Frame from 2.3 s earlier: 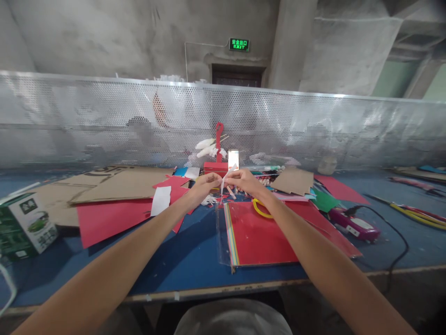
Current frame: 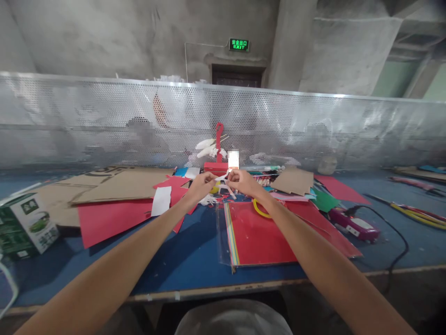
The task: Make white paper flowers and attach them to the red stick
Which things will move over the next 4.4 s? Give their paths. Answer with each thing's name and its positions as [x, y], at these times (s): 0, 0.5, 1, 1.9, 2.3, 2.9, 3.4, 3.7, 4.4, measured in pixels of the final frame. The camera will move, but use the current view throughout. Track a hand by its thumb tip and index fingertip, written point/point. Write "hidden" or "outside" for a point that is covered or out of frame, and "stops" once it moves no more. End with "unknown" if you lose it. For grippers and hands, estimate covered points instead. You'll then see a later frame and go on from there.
white paper strip: [219, 181] [204, 177] [213, 176] [220, 185] [220, 179] [221, 185] [225, 190] [227, 188] [228, 184]
white paper strip: [229, 185] [234, 184] [244, 173] [243, 201] stops
left hand: [217, 181]/[217, 183] [201, 173]/[200, 174] [215, 175]/[214, 178] [220, 179]/[218, 183] [224, 183]/[224, 182] [222, 187]/[222, 182] [223, 190]/[221, 193] [224, 191]/[221, 192] [224, 193]/[224, 192]
right hand: [226, 183]/[229, 183] [239, 177]/[240, 177] [240, 169]/[241, 170] [245, 192]/[250, 197] [224, 183]/[223, 180] [227, 187]/[227, 186] [225, 200]/[223, 187] [231, 190]/[223, 189] [226, 182]/[227, 183]

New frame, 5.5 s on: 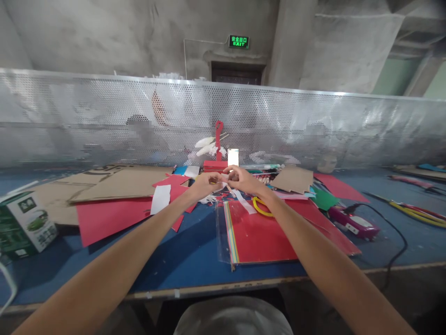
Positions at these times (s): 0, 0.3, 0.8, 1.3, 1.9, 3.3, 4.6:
white paper strip: [224, 179] [219, 184] [220, 186] [222, 189] [223, 185] stops
left hand: [225, 186]/[225, 184] [223, 180]/[220, 179] [221, 179]/[218, 175] [222, 181]/[220, 177] [214, 184]/[221, 183] [221, 186]/[220, 188] [218, 187]/[219, 187]

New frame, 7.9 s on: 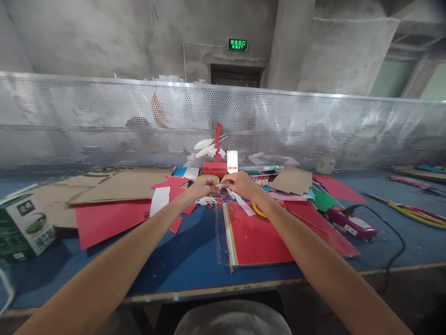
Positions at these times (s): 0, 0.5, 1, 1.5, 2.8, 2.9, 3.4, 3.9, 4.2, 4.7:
right hand: [221, 185]/[220, 188] [222, 184]/[222, 185] [221, 183]/[222, 185] [223, 181]/[223, 185] [221, 176]/[231, 191] [221, 177]/[231, 192] [222, 184]/[221, 185] [220, 179]/[227, 190] stops

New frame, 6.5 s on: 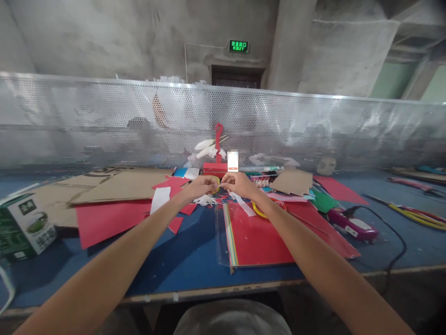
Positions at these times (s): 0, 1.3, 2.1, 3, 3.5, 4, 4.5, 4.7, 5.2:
left hand: [219, 188]/[217, 191] [215, 190]/[216, 192] [217, 187]/[216, 187] [200, 197]/[207, 194] [199, 194]/[204, 195] [211, 189]/[210, 191] [214, 187]/[216, 183] [217, 186]/[219, 186] [217, 184]/[213, 190]

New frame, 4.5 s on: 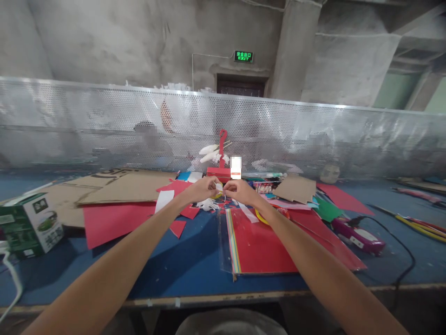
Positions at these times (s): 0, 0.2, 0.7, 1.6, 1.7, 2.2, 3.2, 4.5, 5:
left hand: [218, 192]/[220, 188] [221, 191]/[222, 191] [221, 189]/[217, 195] [221, 188]/[222, 193] [221, 188]/[220, 192] [222, 188]/[219, 193] [221, 192]/[224, 189] [201, 203]/[205, 201] [208, 196]/[208, 196]
right hand: [224, 193]/[223, 194] [224, 192]/[223, 194] [221, 191]/[223, 190] [226, 185]/[227, 194] [226, 187]/[225, 191] [227, 183]/[228, 192] [224, 192]/[224, 191] [226, 190]/[226, 190] [226, 187]/[225, 188]

